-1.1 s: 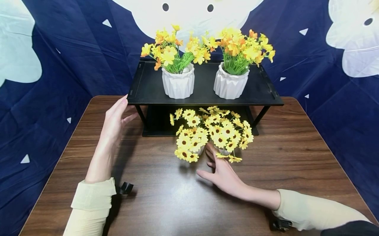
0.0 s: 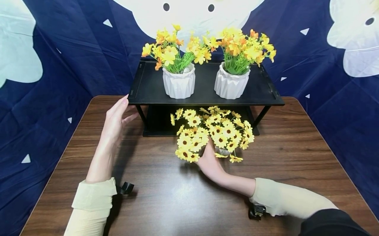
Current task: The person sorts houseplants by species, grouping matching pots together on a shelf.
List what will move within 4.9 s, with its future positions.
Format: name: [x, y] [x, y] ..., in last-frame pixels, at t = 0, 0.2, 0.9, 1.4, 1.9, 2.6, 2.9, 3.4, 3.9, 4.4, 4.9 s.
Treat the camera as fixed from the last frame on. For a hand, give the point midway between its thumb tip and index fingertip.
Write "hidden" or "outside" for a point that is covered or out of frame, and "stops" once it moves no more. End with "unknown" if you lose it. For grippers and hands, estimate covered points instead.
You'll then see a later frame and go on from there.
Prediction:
white pot of yellow daisies: [194, 140] [193, 140] [192, 140] [184, 136] [180, 131] [179, 126] [179, 123] [178, 119] stops
right hand: [197, 146] [198, 145] [202, 146] [192, 141] [186, 135] [183, 126] [180, 123] [178, 117] stops

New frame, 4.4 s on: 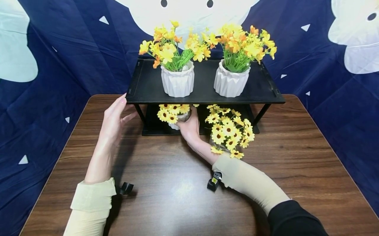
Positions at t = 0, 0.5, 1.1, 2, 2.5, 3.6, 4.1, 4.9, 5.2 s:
right hand: [177, 114] [177, 114] [177, 115] [181, 119] [180, 128] [192, 160] [210, 171] [232, 159] [236, 155]

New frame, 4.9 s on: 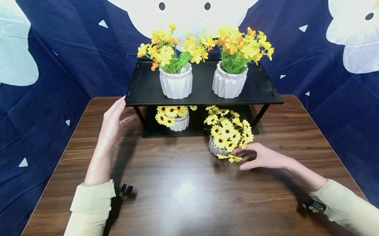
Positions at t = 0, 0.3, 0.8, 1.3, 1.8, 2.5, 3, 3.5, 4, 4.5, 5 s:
white pot of yellow daisies: [226, 138] [226, 138] [226, 138] [226, 138] [225, 138] [226, 135] [226, 129] [224, 123] [223, 119] [222, 116] [222, 116]
right hand: [232, 160] [236, 156] [231, 141] [226, 140] [223, 141] [226, 138] [224, 130] [223, 123] [220, 120] [221, 113] [221, 112]

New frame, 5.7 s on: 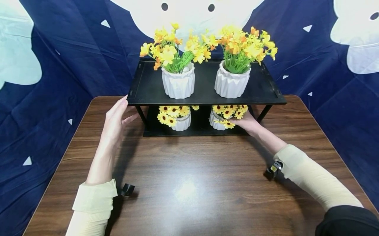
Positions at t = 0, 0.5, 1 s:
right hand: [226, 111] [225, 114] [223, 119]

